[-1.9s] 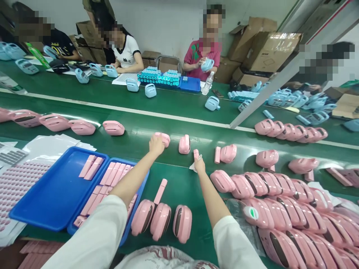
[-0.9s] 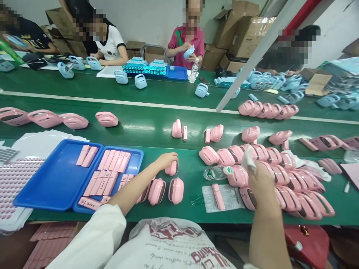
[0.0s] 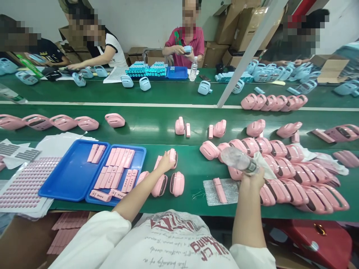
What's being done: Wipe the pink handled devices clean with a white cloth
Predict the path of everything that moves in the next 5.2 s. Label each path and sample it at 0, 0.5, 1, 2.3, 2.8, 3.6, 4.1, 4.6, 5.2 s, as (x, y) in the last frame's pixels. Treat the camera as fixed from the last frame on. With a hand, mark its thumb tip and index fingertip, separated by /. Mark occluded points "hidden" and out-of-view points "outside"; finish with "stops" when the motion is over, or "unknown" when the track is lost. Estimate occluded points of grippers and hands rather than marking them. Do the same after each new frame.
white cloth: (263, 166) (253, 160) (221, 154) (195, 158) (195, 155) (191, 161) (190, 153) (183, 154) (165, 155)
clear plastic bottle: (238, 160) (221, 170) (214, 165) (218, 163) stops
pink handled device: (172, 158) (170, 156) (169, 166) (178, 168) (178, 166) (173, 160) (172, 164) (176, 175) (161, 160)
left hand: (174, 162)/(172, 152) (168, 158)/(169, 146) (162, 162)/(168, 155) (170, 155)/(174, 151) (171, 152)/(175, 150) (162, 153)/(169, 150) (161, 156)/(165, 156) (167, 166)/(172, 162) (159, 153)/(161, 149)
right hand: (256, 162)/(255, 160) (252, 163)/(250, 159) (224, 158)/(221, 152) (188, 172)/(188, 154) (195, 160)/(189, 153) (187, 172)/(192, 152) (190, 159)/(184, 151) (183, 152)/(177, 155) (167, 163)/(164, 152)

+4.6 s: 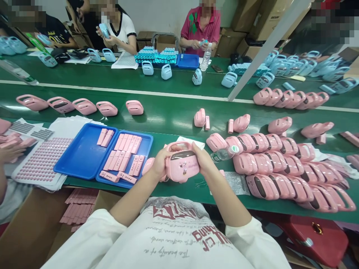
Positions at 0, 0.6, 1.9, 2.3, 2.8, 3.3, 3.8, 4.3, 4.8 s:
white cloth: (191, 143) (172, 143) (197, 157) (196, 161) (195, 148) (173, 133) (158, 139) (167, 151) (176, 162)
pink handled device: (182, 163) (167, 148) (165, 114) stops
pink toy microphone: hidden hidden (138, 145) (137, 145) (154, 146) (161, 152) (157, 160) (162, 161) (164, 155)
left hand: (175, 153)/(180, 149) (166, 140)/(168, 137) (143, 149)/(142, 147) (137, 150)/(137, 149) (155, 148)/(157, 148) (145, 143)/(168, 150) (154, 149)/(162, 163) (158, 153)/(169, 164) (159, 145)/(182, 148)
right hand: (192, 140)/(184, 144) (174, 150)/(171, 140) (201, 150)/(198, 153) (201, 155)/(197, 156) (199, 149)/(194, 148) (179, 146)/(174, 138) (158, 147)/(160, 149) unknown

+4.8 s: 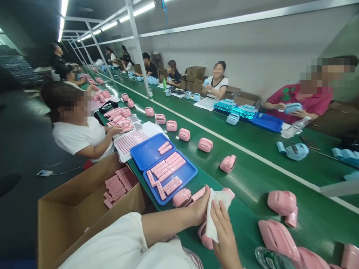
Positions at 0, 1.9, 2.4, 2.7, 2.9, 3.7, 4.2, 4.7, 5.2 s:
white cloth: (216, 211) (233, 194) (240, 244) (255, 251) (261, 253) outside outside hidden outside
clear plastic bottle: (274, 260) (274, 260) (274, 260) (274, 260) (274, 260) (278, 259) outside outside (283, 262)
pink handled device: (205, 145) (205, 145) (205, 145) (205, 145) (220, 144) (234, 194) (233, 194) (237, 191) (266, 200)
pink toy microphone: (209, 194) (232, 205) (226, 162) (236, 166) stops
left hand: (209, 183)/(230, 203) (226, 199)/(226, 209) (224, 168)/(220, 169) (218, 153)/(220, 146) (210, 147)/(212, 140) (223, 192)/(228, 198) (224, 207)/(227, 183) (227, 195)/(229, 185) (232, 201)/(246, 185)
right hand: (211, 224)/(210, 204) (227, 210)/(223, 194) (254, 240)/(240, 240) unknown

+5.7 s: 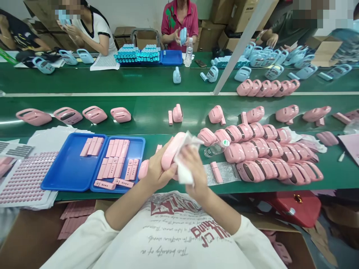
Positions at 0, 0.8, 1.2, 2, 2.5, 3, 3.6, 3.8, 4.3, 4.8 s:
white cloth: (187, 158) (195, 149) (190, 154) (196, 148) (180, 150) (165, 128) (166, 113) (174, 112) (187, 120) (191, 126)
pink handled device: (175, 148) (178, 162) (176, 161) (175, 159) (174, 173) (164, 140) (158, 115) stops
pink toy microphone: hidden hidden hidden hidden hidden hidden (135, 149) (151, 146) (159, 149) (169, 150)
right hand: (187, 169)/(180, 153) (194, 150)/(181, 150) (191, 162)/(183, 151) (189, 167)/(192, 149) (181, 152)/(176, 156) (161, 133)/(165, 134) (165, 111)/(166, 115) (174, 108)/(172, 111) (188, 117)/(186, 121) (191, 122)/(188, 124)

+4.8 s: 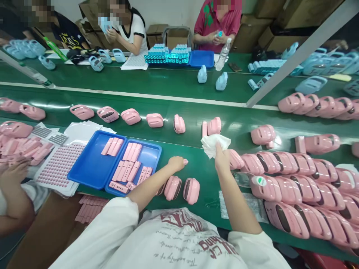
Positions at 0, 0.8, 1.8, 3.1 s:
white cloth: (215, 144) (186, 190) (225, 192) (183, 206)
pink toy microphone: (184, 162) hidden (197, 199) hidden
left hand: (184, 164)/(182, 164) (190, 188)/(187, 170) (201, 213)/(201, 188) unknown
right hand: (217, 141)/(211, 139) (191, 205)/(179, 190) (219, 191)/(217, 187) (186, 216)/(179, 198)

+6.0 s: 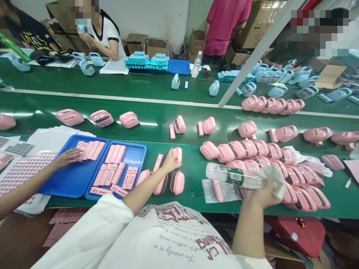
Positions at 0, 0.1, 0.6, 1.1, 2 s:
white cloth: (273, 179) (259, 172) (234, 163) (183, 170) (199, 160)
clear plastic bottle: (233, 176) (226, 172) (219, 170) stops
left hand: (180, 165)/(179, 162) (180, 164)/(178, 163) (178, 163)/(179, 161) (176, 160)/(178, 155) (170, 156)/(174, 154)
right hand: (271, 179)/(266, 172) (256, 172)/(261, 170) (238, 165)/(236, 157) (179, 181)/(178, 165) (192, 158)/(187, 153)

